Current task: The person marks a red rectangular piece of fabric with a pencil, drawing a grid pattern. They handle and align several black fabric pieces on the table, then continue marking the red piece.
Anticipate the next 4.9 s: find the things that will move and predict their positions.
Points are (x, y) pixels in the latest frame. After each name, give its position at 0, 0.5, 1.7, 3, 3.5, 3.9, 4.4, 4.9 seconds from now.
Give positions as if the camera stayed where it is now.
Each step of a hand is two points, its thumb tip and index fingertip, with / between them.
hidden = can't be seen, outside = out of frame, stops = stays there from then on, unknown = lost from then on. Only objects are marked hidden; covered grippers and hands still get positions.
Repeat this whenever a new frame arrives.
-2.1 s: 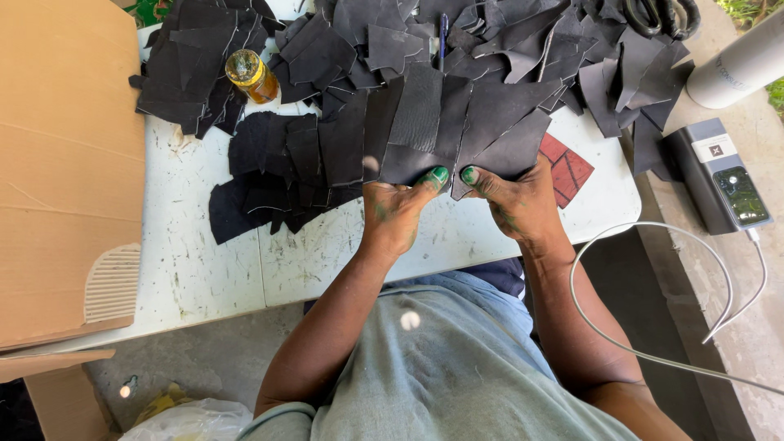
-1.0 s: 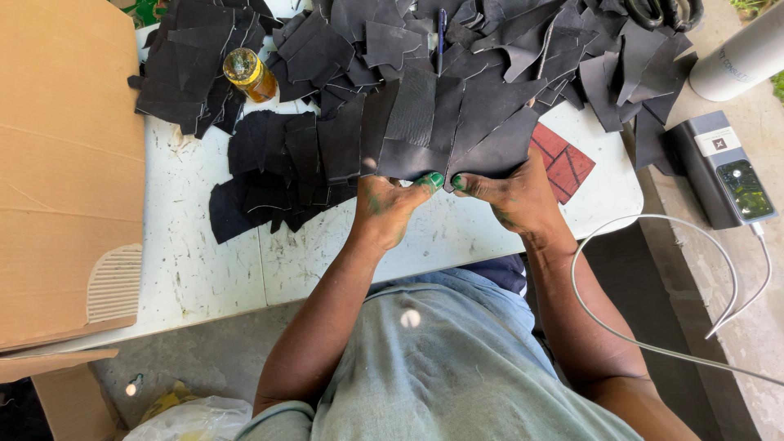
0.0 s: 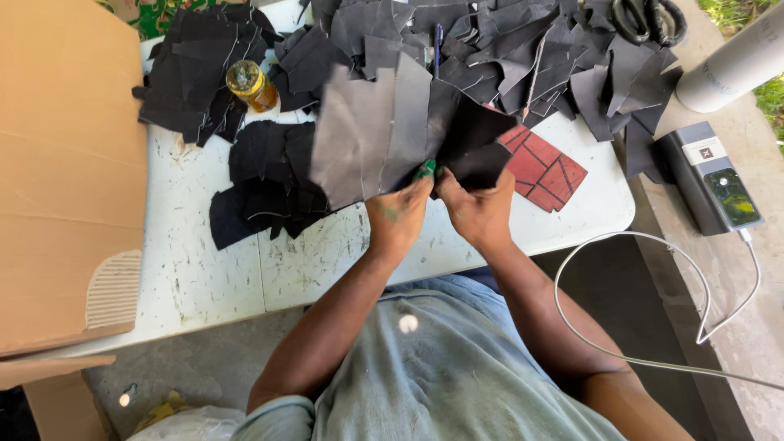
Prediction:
black patchwork fabric panel: (414, 129) (430, 196) (453, 220) (456, 214) (431, 204) (437, 200) stops
left hand: (432, 182)/(432, 174) (413, 189)/(417, 169) (453, 201)/(454, 177) (457, 180)/(448, 163) (434, 230)/(431, 190) (432, 230)/(432, 184) (433, 227)/(426, 175) (436, 229)/(429, 175)
right hand: (439, 172)/(440, 179) (452, 220)/(456, 203) (475, 202)/(483, 141) (472, 174)/(473, 163) (452, 183)/(445, 182) (452, 169)/(448, 168) (454, 192)/(445, 190) (451, 179)/(443, 174)

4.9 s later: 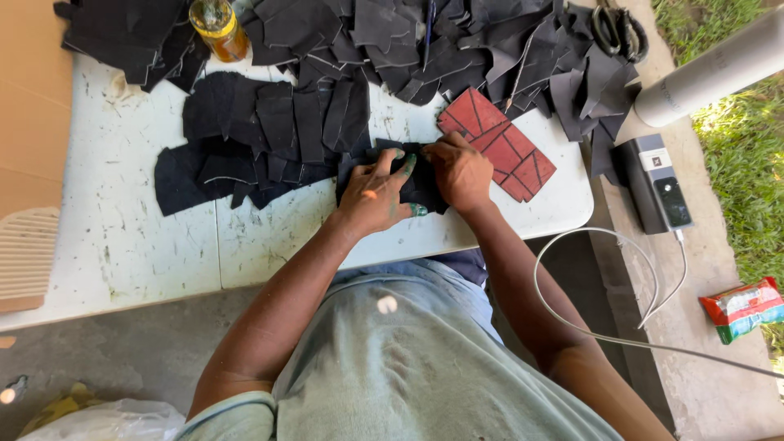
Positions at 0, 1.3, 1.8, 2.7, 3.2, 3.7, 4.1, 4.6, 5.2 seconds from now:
left hand: (415, 212)/(412, 156) (415, 212)/(408, 149) (417, 212)/(413, 152) (420, 217)/(412, 154) (414, 215)/(412, 156) (411, 217)/(429, 194) (422, 218)/(417, 185) outside/(630, 406) (380, 284)/(400, 258)
right hand: (436, 162)/(428, 156) (433, 218)/(432, 185) (435, 219)/(434, 186) (447, 233)/(450, 189) (426, 188)/(432, 143) (475, 220)/(487, 169) (445, 202)/(436, 169) (530, 171)/(538, 146) (506, 173)/(541, 125)

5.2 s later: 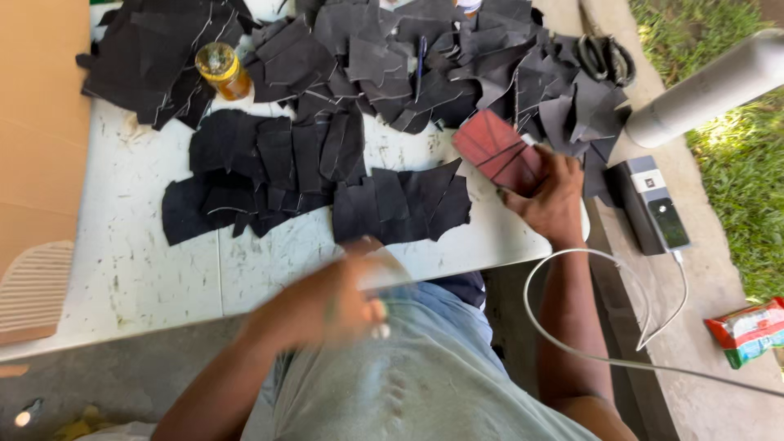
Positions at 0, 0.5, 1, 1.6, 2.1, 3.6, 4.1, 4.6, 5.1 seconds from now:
black patchwork fabric panel: (402, 205) (406, 177) (416, 189) (406, 167) (423, 158) (415, 174) (412, 172) (431, 171) (431, 172)
red rectangular piece with black lines: (502, 153) (425, 206) (447, 227) (437, 207) (423, 204) (423, 160) (420, 170) (434, 179) (432, 179)
black pencil with orange eraser: (516, 92) (524, 85) (511, 142) (498, 166) (467, 121) (537, 143) (516, 134) (521, 143) (524, 148)
left hand: (375, 301)/(395, 276) (359, 209)/(334, 198) (389, 218)/(369, 187) (368, 203)/(365, 178) (369, 196)/(376, 166) (349, 162)/(352, 144) (353, 162)/(356, 157) (368, 177)/(370, 160) (364, 174)/(366, 155)
right hand: (504, 194)/(536, 148) (506, 110)/(527, 100) (530, 166)/(526, 161) (494, 210)/(505, 180) (529, 160)/(480, 161) (495, 185)/(489, 160) (484, 168)/(486, 173) (494, 175)/(491, 173) (494, 172)/(490, 171)

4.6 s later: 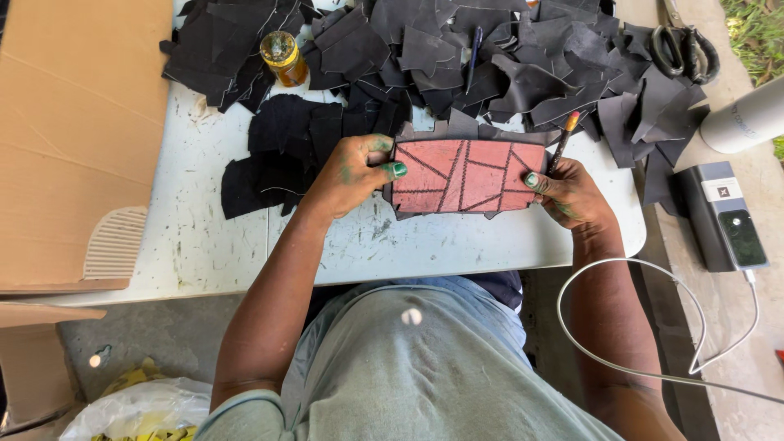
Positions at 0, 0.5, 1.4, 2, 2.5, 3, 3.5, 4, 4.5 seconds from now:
black patchwork fabric panel: (466, 169) (465, 170) (454, 171) (452, 173) (473, 170) (470, 174) (469, 177) (468, 178) (479, 180)
red rectangular piece with black lines: (467, 176) (465, 176) (453, 176) (450, 177) (474, 179) (471, 178) (467, 180) (467, 184) (482, 188)
black pencil with orange eraser: (561, 145) (564, 150) (563, 167) (552, 163) (570, 167) (584, 154) (586, 155) (573, 173) (586, 163)
left hand: (401, 171)/(404, 154) (398, 167)/(401, 149) (385, 160)/(378, 137) (386, 162)/(379, 140) (405, 173)/(394, 129) (403, 162)/(395, 136) (393, 163)/(390, 135) (397, 169)/(392, 142) (416, 176)/(406, 145)
right hand: (530, 176)/(527, 174) (530, 173)/(526, 172) (525, 182)/(530, 195) (523, 196)/(520, 185) (534, 188)/(531, 180) (539, 185)/(539, 184) (535, 187)/(551, 192) (538, 197)/(539, 195) (546, 196)/(544, 188)

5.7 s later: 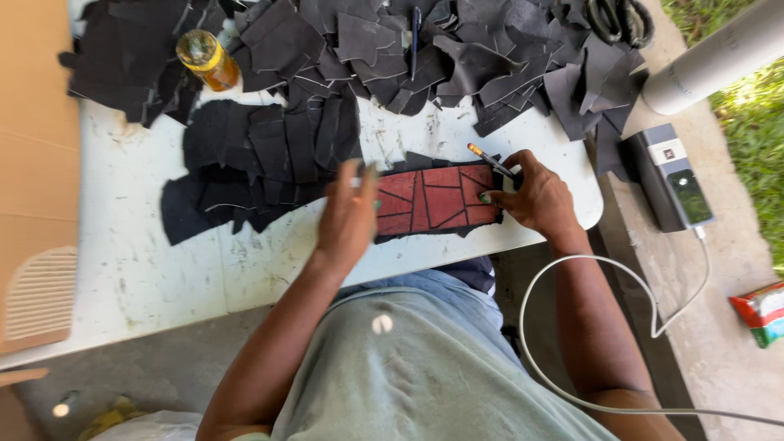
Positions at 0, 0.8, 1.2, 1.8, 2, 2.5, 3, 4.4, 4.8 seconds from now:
black patchwork fabric panel: (431, 198) (453, 200) (449, 193) (447, 204) (450, 196) (448, 193) (444, 198) (443, 201) (435, 205)
red rectangular piece with black lines: (434, 200) (453, 200) (455, 194) (445, 204) (452, 197) (450, 194) (443, 200) (441, 201) (432, 207)
black pencil with orange eraser: (494, 164) (397, 158) (376, 183) (386, 145) (372, 165) (376, 178) (371, 142) (394, 132) (408, 135)
left hand: (371, 199)/(372, 170) (462, 261)/(450, 211) (469, 252)/(447, 202) (467, 257)/(455, 196) (470, 255)/(451, 207) (471, 253)/(450, 203) (463, 256)/(456, 192) (447, 230)/(455, 189) (444, 232)/(456, 195)
right hand: (487, 202)/(510, 173) (393, 200)/(388, 198) (379, 208)/(382, 204) (381, 180)/(377, 169) (383, 194)/(390, 185) (387, 199)/(382, 197) (377, 174)/(378, 160) (388, 170)/(388, 163) (397, 173)/(402, 174)

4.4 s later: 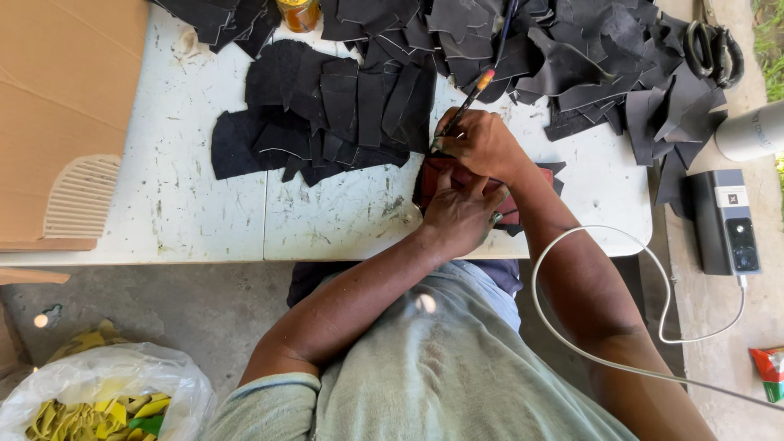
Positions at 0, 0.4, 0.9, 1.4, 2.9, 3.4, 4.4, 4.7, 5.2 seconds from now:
black pencil with orange eraser: (463, 108) (475, 115) (593, 137) (448, 121) (585, 146) (447, 106) (570, 145) (600, 146) (439, 112)
left hand: (487, 221)/(505, 181) (484, 223)/(504, 188) (493, 226)/(514, 194) (492, 225)/(509, 203) (489, 224)/(518, 197) (502, 223)/(513, 209) (495, 219)/(518, 199) (500, 222)/(522, 196) (506, 226)/(509, 204)
right hand: (446, 146)/(447, 140) (453, 152)/(458, 154) (561, 166)/(564, 165) (445, 154)/(442, 146) (558, 169)/(563, 168) (435, 152)/(435, 143) (536, 171)/(541, 169) (561, 170)/(566, 167) (438, 151)/(443, 144)

